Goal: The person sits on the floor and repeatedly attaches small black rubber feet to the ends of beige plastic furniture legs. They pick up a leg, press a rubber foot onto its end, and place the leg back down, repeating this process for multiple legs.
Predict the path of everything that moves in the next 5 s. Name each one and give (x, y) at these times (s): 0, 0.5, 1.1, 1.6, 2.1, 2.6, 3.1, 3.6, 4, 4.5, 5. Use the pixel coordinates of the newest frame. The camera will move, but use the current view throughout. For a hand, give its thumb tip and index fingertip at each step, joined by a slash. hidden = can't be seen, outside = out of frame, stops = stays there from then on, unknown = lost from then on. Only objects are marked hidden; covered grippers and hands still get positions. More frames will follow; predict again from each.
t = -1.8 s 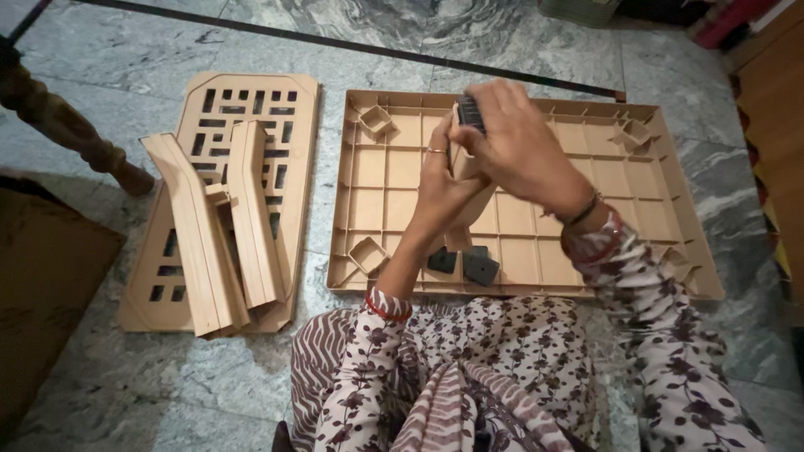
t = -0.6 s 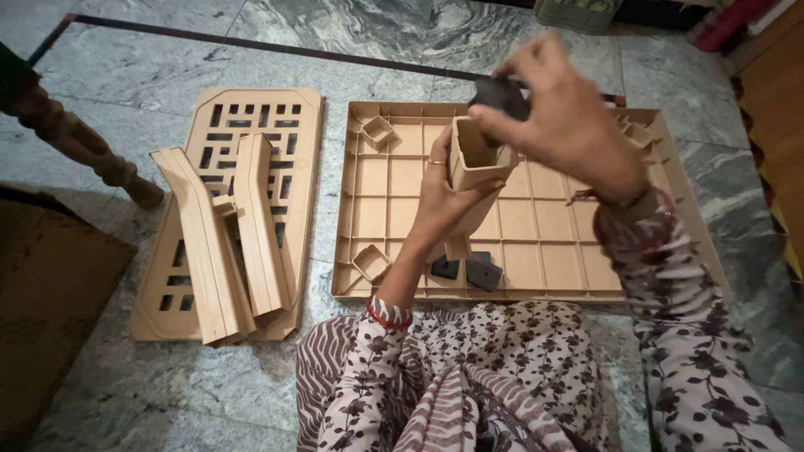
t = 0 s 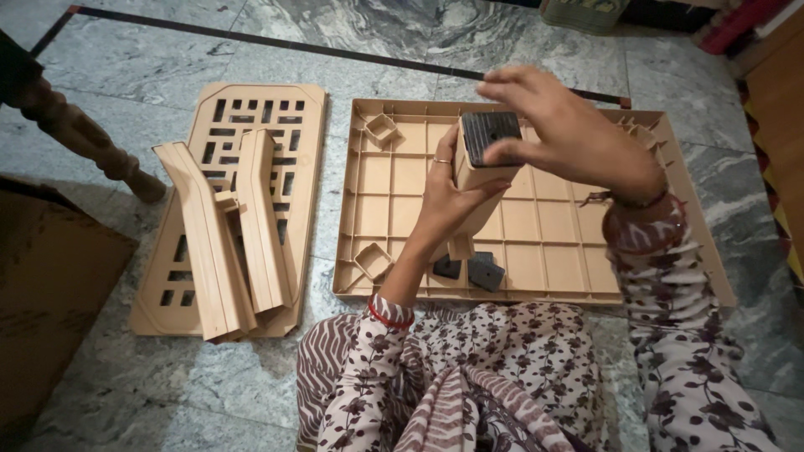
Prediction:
beige plastic table leg: (477, 201) (477, 202) (476, 206) (456, 209) (453, 204) (454, 209) (444, 202) (437, 179) (456, 193) (446, 183) (458, 170)
black square rubber foot: (491, 137) (493, 140) (490, 143) (467, 139) (461, 133) (464, 141) (462, 127) (437, 91) (353, 109) (329, 132) hidden
left hand: (508, 186)/(466, 122) (507, 185)/(466, 122) (506, 187)/(466, 121) (481, 188)/(443, 124) (457, 200)/(428, 145) (440, 232)/(421, 195) (421, 219)/(416, 196) (454, 224)/(415, 183) (438, 211)/(440, 210) (434, 207)/(428, 193) (384, 200)/(405, 197)
right hand: (484, 166)/(481, 87) (500, 179)/(476, 116) (497, 189)/(471, 122) (467, 200)/(513, 128) (450, 214)/(496, 150) (448, 244)/(454, 203) (434, 241)/(447, 199) (441, 223)/(465, 175) (459, 222)/(474, 172) (492, 235)/(534, 166) (546, 185)/(611, 142)

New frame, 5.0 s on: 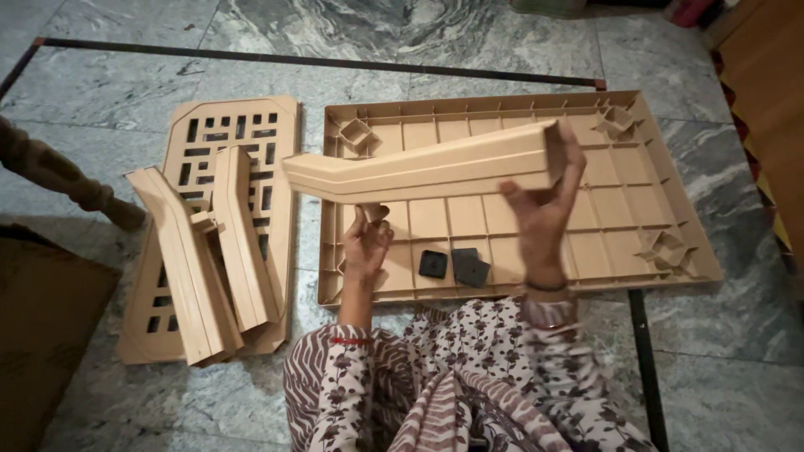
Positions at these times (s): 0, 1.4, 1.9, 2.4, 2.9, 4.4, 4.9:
beige plastic table leg: (421, 173) (451, 183) (424, 163) (436, 189) (428, 171) (418, 189) (410, 190)
black square rubber foot: hidden (360, 148) (466, 186) (466, 187) (440, 147) (431, 139) (423, 146)
left hand: (356, 209)/(376, 203) (403, 180)/(314, 131) (471, 204)/(443, 152) (480, 206)/(424, 161) (470, 170)/(370, 128) (456, 167)/(388, 115) (450, 175)/(379, 142)
right hand: (500, 183)/(560, 134) (562, 180)/(534, 170) (520, 188)/(503, 159) (486, 166)/(481, 160) (441, 108)/(433, 120) (423, 184)/(429, 89) (432, 188)/(418, 124)

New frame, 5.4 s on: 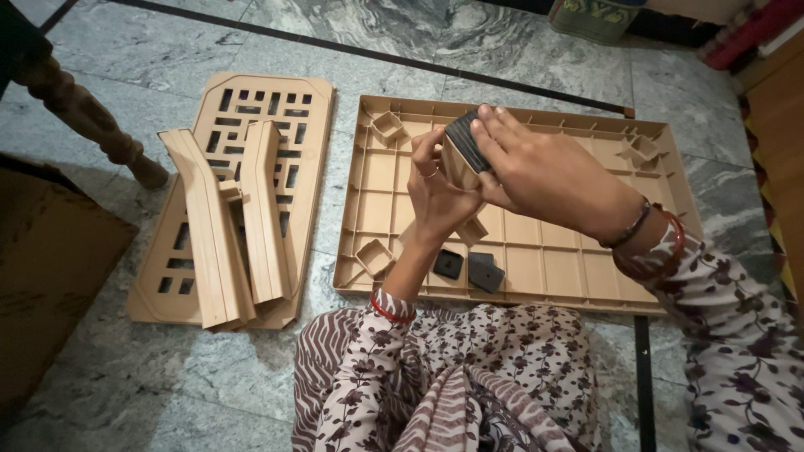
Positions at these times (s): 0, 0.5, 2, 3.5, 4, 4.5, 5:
beige plastic table leg: (460, 186) (462, 185) (465, 189) (472, 186) stops
black square rubber foot: (471, 141) (471, 136) (477, 143) (491, 132) (493, 128) (547, 102) (521, 118)
left hand: (493, 168)/(438, 130) (498, 173)/(439, 130) (500, 174)/(449, 133) (515, 175)/(459, 129) (515, 167)/(438, 129) (517, 176)/(432, 137) (518, 177)/(435, 136)
right hand: (486, 177)/(483, 124) (482, 171)/(481, 130) (494, 173)/(488, 131) (475, 155)/(502, 94) (481, 148)/(510, 78) (561, 90)/(552, 46) (519, 115)/(543, 54)

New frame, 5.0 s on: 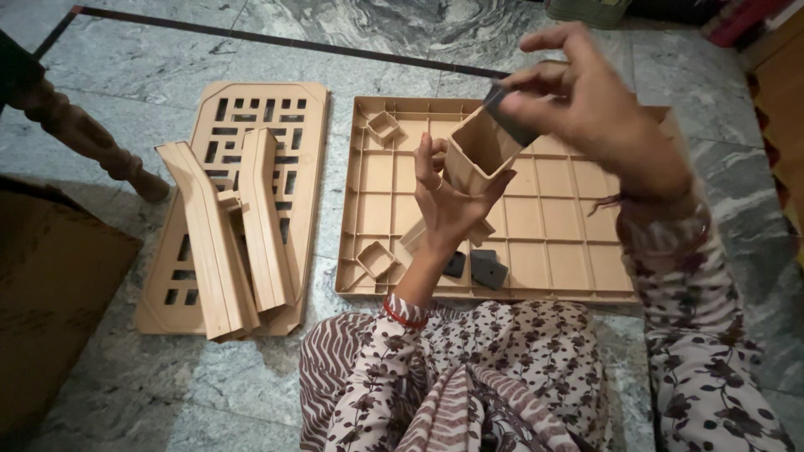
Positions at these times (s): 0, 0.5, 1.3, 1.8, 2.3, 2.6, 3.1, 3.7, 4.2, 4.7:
beige plastic table leg: (469, 186) (465, 191) (463, 230) (453, 215) (458, 207) (458, 205) (460, 208) (452, 192) stops
black square rubber foot: (510, 116) (488, 135) (468, 186) (497, 139) (543, 130) (540, 130) (531, 131) (483, 146) stops
left hand: (511, 175)/(425, 138) (493, 169)/(439, 138) (479, 217)/(410, 169) (489, 204)/(414, 152) (486, 197)/(414, 145) (485, 196)/(414, 143) (487, 197)/(416, 143) (481, 185)/(421, 142) (476, 176)/(423, 135) (490, 189)/(423, 135)
right hand: (507, 114)/(529, 50) (463, 167)/(499, 119) (438, 213)/(545, 185) (508, 158)/(556, 109) (589, 124)/(525, 114) (588, 126)/(524, 116) (537, 145)/(546, 124) (462, 170)/(502, 131) (461, 168)/(501, 132) (454, 172)/(494, 135)

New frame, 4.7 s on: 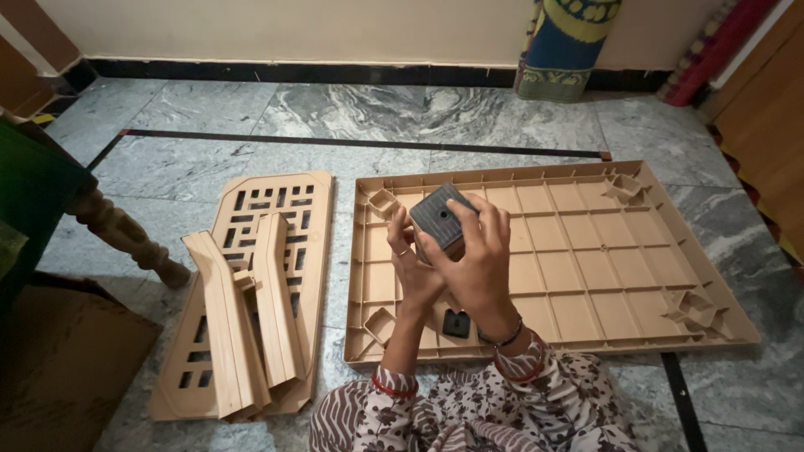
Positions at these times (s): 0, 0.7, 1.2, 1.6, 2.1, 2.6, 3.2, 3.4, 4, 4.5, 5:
black square rubber foot: (443, 215) (446, 216) (450, 221) (449, 222) (454, 219) (457, 223) (448, 227) (448, 229) (452, 229) (467, 216) (431, 186)
left hand: (465, 248)/(399, 209) (469, 251)/(402, 212) (467, 250)/(405, 213) (472, 255)/(407, 214) (471, 248)/(412, 212) (465, 251)/(420, 217) (470, 254)/(422, 210) (467, 254)/(424, 209) (469, 256)/(421, 215) (468, 247)/(437, 205) (443, 219)/(401, 172)
right hand: (425, 237)/(452, 203) (428, 236)/(455, 206) (432, 237)/(459, 213) (432, 246)/(460, 217) (440, 250)/(455, 244) (445, 252)/(455, 250) (436, 253)/(455, 225) (432, 252)/(451, 213) (432, 248)/(440, 223) (450, 253)/(451, 235) (443, 297)/(471, 242)

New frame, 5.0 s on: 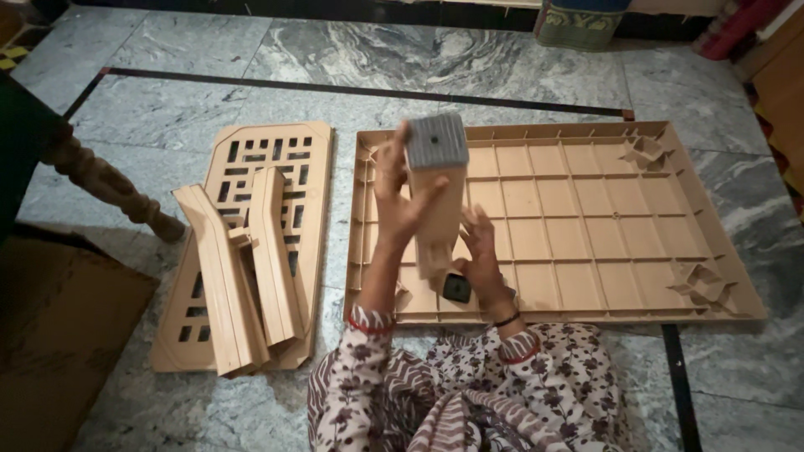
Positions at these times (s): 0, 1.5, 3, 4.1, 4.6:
beige plastic table leg: (436, 211) (371, 230) (366, 236) stops
beige plastic table leg: (221, 277) (221, 277) (210, 263) (379, 164) (395, 129)
left hand: (448, 178)/(403, 124) (382, 248)/(371, 243) (250, 300)/(189, 298) (383, 230)/(358, 212) (397, 215)/(372, 198)
right hand: (443, 260)/(476, 203) (373, 262)/(382, 232) (314, 269)/(327, 239) (377, 230)/(395, 219) (392, 207)/(402, 189)

